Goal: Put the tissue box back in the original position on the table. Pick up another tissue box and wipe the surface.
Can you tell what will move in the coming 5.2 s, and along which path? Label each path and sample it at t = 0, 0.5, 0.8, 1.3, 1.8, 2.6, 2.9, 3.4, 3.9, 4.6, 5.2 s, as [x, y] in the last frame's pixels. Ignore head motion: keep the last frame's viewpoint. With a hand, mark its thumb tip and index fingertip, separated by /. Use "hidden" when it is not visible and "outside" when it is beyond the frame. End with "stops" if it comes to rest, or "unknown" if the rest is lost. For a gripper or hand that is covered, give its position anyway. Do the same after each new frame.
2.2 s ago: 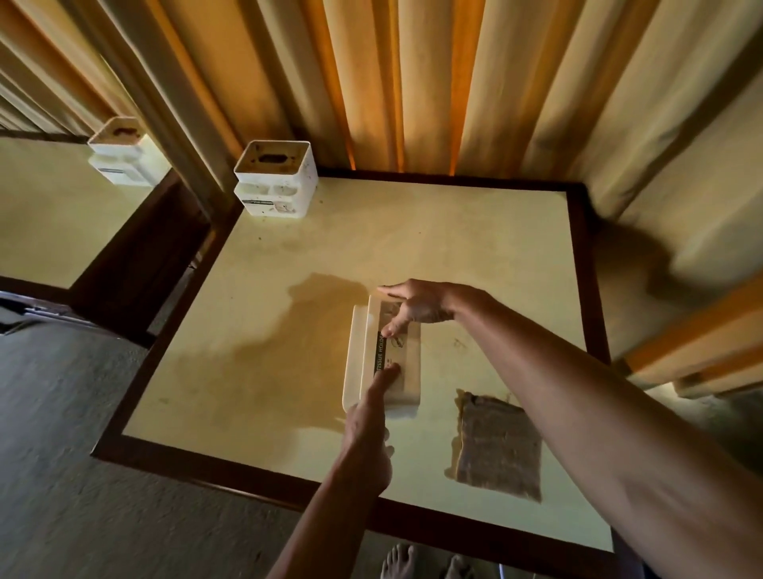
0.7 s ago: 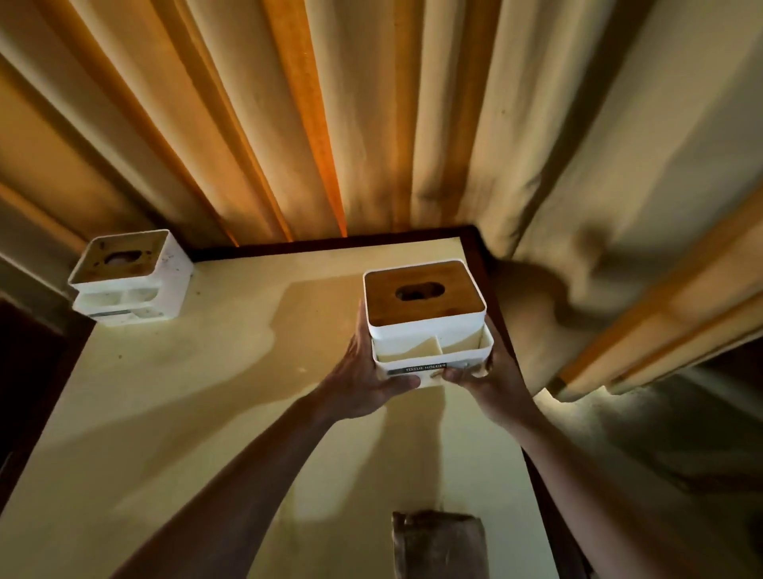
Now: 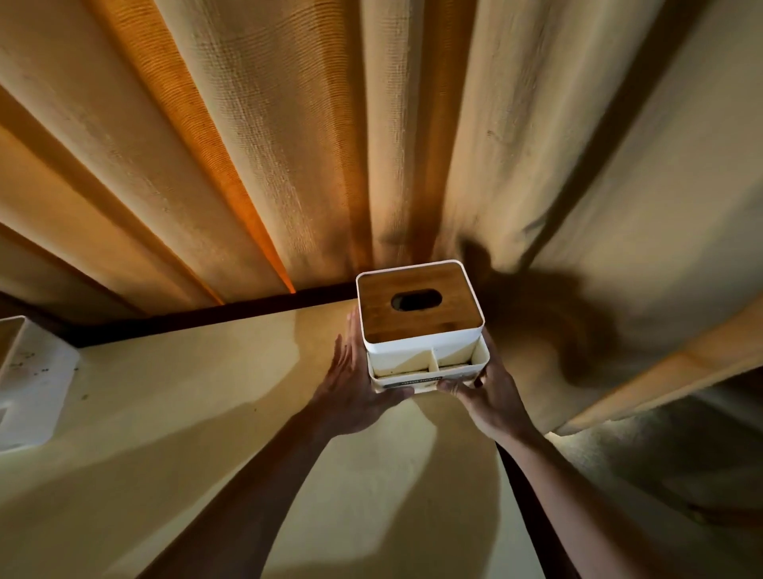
clean white tissue box with wooden lid: [421, 325] [415, 315] [413, 312] [414, 313] [410, 308] stops
stained white tissue box with wooden lid: [30, 382] [30, 382] [30, 382] [30, 382] [30, 382] [30, 382] [30, 382] [27, 378] [37, 430] outside outside
left hand: [422, 387]/[380, 309] [412, 371]/[364, 299] [409, 369]/[363, 295] [408, 377]/[360, 296] [331, 427]/[258, 359] outside outside outside outside outside outside
right hand: [440, 386]/[464, 326] [430, 372]/[450, 320] [429, 370]/[449, 318] [430, 373]/[452, 315] [445, 434]/[481, 385] outside/[34, 440] outside/[51, 391] outside/[22, 395] outside/[21, 461] outside outside

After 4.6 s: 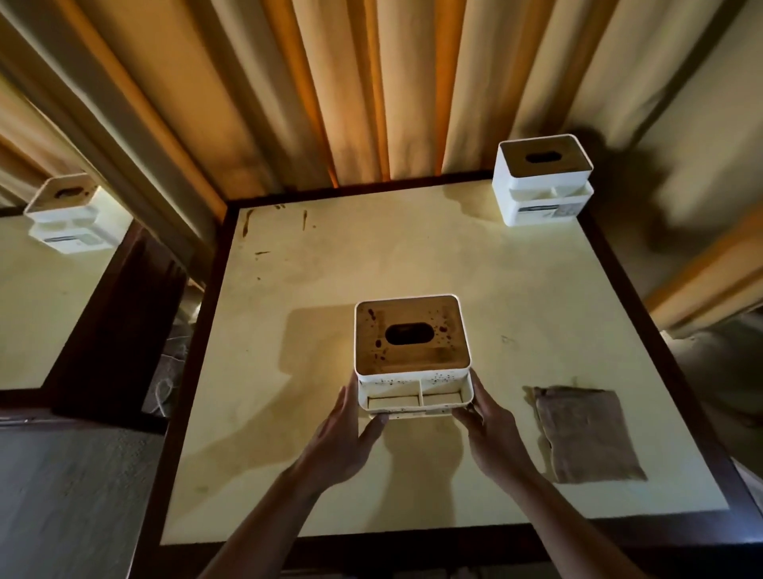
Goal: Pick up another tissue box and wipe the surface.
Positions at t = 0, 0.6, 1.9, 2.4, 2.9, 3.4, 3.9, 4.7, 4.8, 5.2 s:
stained white tissue box with wooden lid: [412, 355] [413, 370] [408, 374] stops
brown cleaning cloth: [587, 435] [587, 435] [554, 428] [537, 397] [501, 395] [467, 387] [466, 392] [463, 380] [463, 388] [465, 406]
left hand: [388, 410]/[368, 364] [391, 435]/[371, 389] [444, 403]/[431, 298] [451, 401]/[429, 297] [446, 405]/[431, 299] [452, 404]/[431, 299] [456, 405]/[432, 299] stops
right hand: [452, 402]/[461, 358] [459, 424]/[468, 379] [623, 443]/[601, 440] [595, 404]/[597, 405] [529, 375]/[518, 380] [481, 355]/[459, 352] [481, 341]/[451, 353] [481, 366]/[483, 335] [477, 376]/[483, 347] [481, 355]/[473, 348]

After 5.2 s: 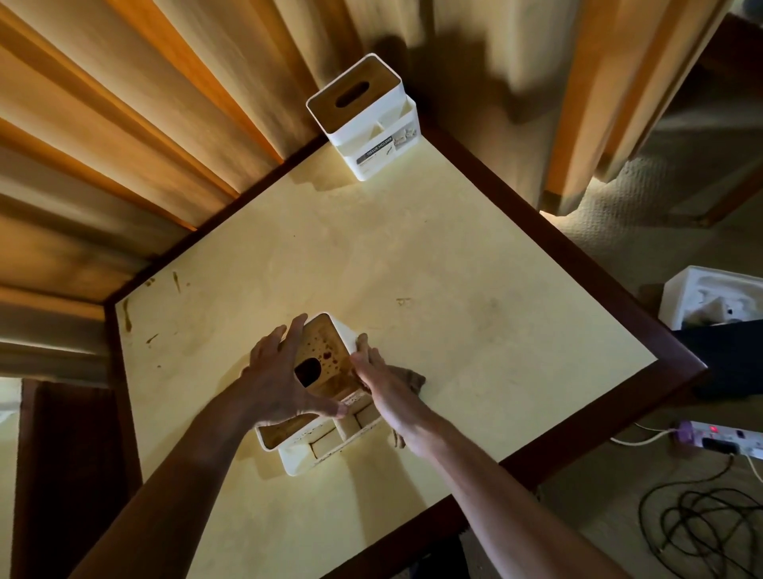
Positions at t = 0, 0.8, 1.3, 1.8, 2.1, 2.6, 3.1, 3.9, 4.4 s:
stained white tissue box with wooden lid: [317, 392] [315, 391] [316, 391] [316, 391] [317, 392] [315, 394] [311, 395] [288, 399] [283, 403]
brown cleaning cloth: [397, 384] [364, 358] [396, 397] [365, 336] [344, 338] [393, 390] [395, 364] [382, 379] [375, 402]
left hand: [347, 413]/[303, 312] [348, 413]/[305, 311] [347, 414]/[304, 311] [347, 413]/[304, 311] [346, 413]/[304, 312] [346, 420]/[305, 310] [340, 404]/[277, 326] [301, 349]/[199, 363] [311, 466]/[262, 333]
right hand: [354, 348]/[361, 335] [345, 362]/[344, 320] [367, 356]/[359, 356] [329, 315]/[330, 298] [333, 340]/[321, 305] [360, 361]/[361, 337] [397, 345]/[378, 336] [364, 373]/[357, 349] [329, 374]/[340, 345]

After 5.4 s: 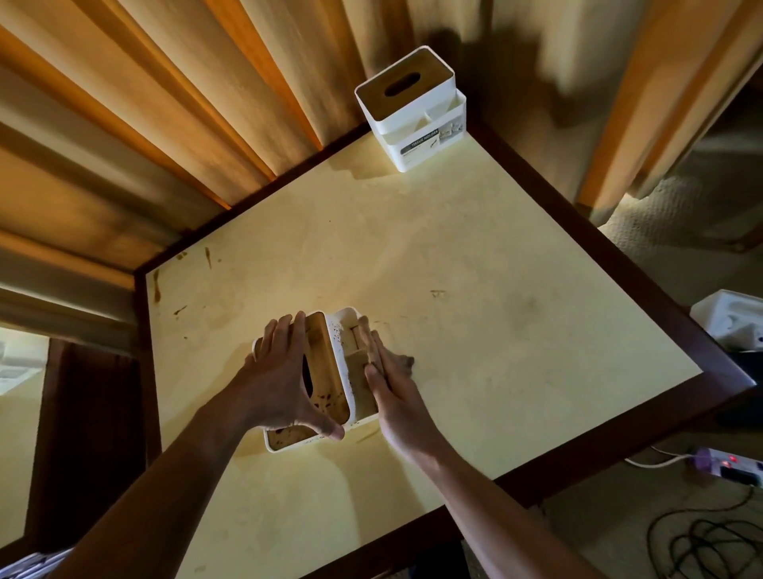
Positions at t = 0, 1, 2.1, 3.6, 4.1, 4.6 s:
brown cleaning cloth: [384, 356] [371, 325] [386, 344] [339, 319] [339, 353] [341, 352]
left hand: [347, 437]/[301, 309] [346, 438]/[301, 310] [348, 439]/[302, 311] [330, 448]/[291, 313] stops
right hand: [366, 363]/[361, 324] [354, 326]/[346, 290] [347, 320]/[362, 293] [338, 315]/[326, 303] [304, 332]/[306, 345] [331, 320]/[322, 342]

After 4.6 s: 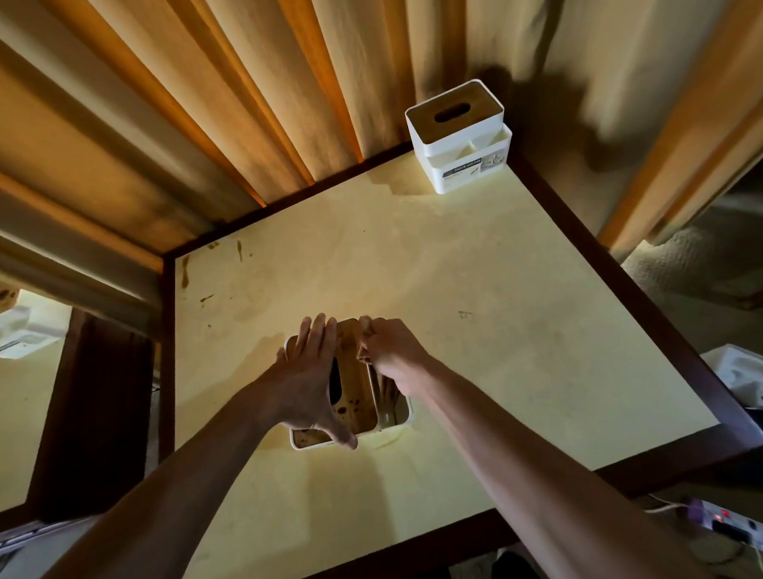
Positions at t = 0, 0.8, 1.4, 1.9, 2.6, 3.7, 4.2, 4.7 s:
stained white tissue box with wooden lid: [346, 383] [346, 384] [345, 383] [346, 382] [346, 383] [345, 382] [343, 389] [324, 396]
brown cleaning cloth: [373, 361] [372, 358] [414, 393] [383, 429] [381, 389] [384, 391] [452, 388] [444, 397]
left hand: [358, 451]/[331, 317] [358, 449]/[333, 318] [358, 450]/[333, 318] [358, 452]/[333, 318] [360, 451]/[332, 319] [360, 451]/[334, 317] [365, 449]/[329, 319] [377, 396]/[270, 361]
right hand: [366, 328]/[357, 348] [351, 348]/[348, 347] [410, 358]/[391, 346] [375, 385]/[356, 398] [369, 395]/[359, 384] [366, 391]/[352, 379] [454, 371]/[436, 372] [451, 378]/[432, 373]

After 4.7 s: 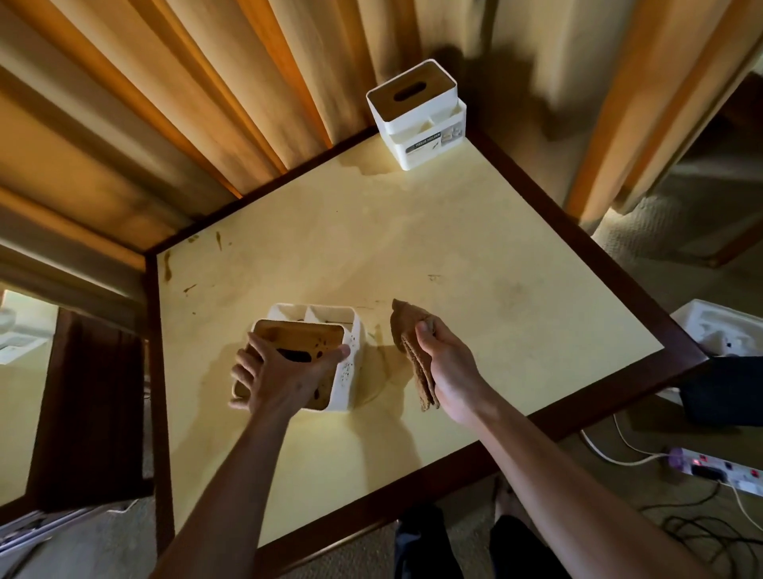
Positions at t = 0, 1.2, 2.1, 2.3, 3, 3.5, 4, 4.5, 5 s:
brown cleaning cloth: [411, 344] [374, 350] [382, 364] [380, 360] [367, 343] [378, 370] [371, 379] [368, 377] [362, 376]
left hand: [351, 349]/[251, 331] [338, 409]/[308, 308] [340, 404]/[311, 304] [342, 408]/[311, 309] [340, 410]/[310, 306] stops
right hand: [417, 326]/[399, 323] [339, 320]/[355, 320] [346, 347]/[357, 320] [341, 330]/[363, 323] [336, 345]/[345, 311] [354, 345]/[365, 333] [368, 337]/[345, 351] [356, 346]/[348, 341] [357, 373]/[347, 333]

